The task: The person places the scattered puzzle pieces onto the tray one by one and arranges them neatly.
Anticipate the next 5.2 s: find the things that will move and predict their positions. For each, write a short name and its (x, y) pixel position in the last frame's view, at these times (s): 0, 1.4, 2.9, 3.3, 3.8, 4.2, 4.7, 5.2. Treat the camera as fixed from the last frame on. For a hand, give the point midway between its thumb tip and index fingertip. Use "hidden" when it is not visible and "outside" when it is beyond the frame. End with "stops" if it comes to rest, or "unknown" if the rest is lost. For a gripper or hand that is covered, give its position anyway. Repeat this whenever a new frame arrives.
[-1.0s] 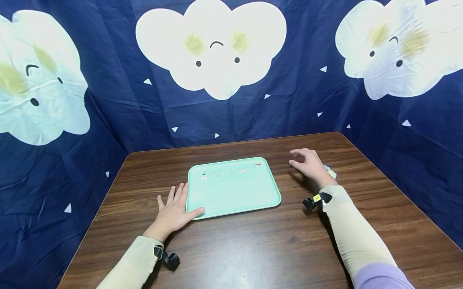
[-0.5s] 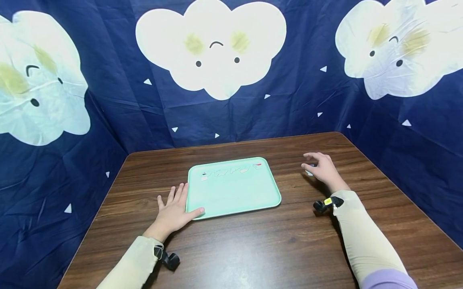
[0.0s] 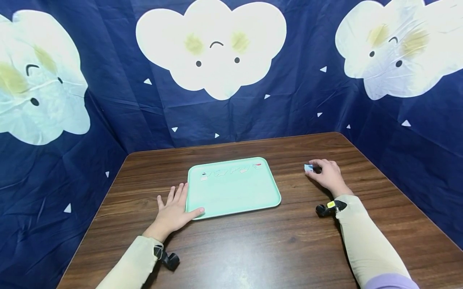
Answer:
light blue puzzle piece: (310, 169) (308, 170) (307, 170) (297, 170) (287, 169) (280, 167) (272, 168) (264, 170)
right hand: (303, 168) (304, 170) (302, 170) (293, 170) (282, 169) (276, 168) (267, 169) (258, 171)

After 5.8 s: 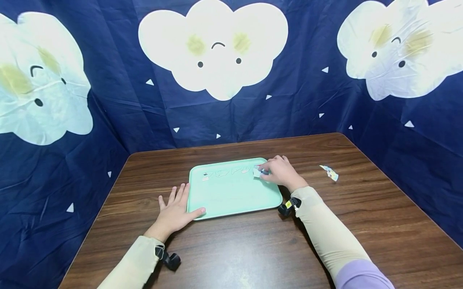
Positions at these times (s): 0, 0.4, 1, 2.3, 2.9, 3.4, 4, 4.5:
right hand: (253, 174) (251, 177) (251, 179) (281, 170) (306, 171) (324, 172) stops

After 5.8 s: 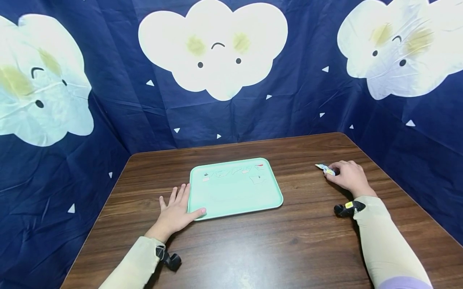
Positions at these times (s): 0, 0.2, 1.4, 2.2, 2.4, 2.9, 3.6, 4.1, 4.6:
blue, white and yellow puzzle piece: (326, 169) (323, 169) (293, 166) (274, 166) (271, 166) (263, 168) (251, 171) (245, 174) (240, 177)
right hand: (324, 172) (321, 171) (291, 168) (271, 168) (267, 168) (257, 169) (246, 173) (239, 175) (234, 178)

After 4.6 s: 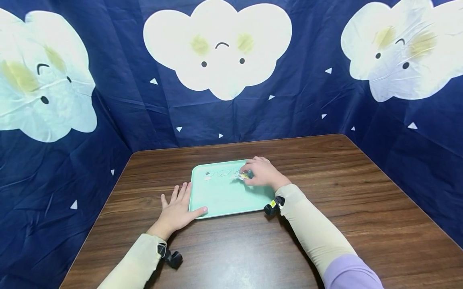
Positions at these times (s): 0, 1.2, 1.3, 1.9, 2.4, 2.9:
right hand: (236, 177) (234, 181) (234, 181) (245, 162) (280, 148) (286, 154)

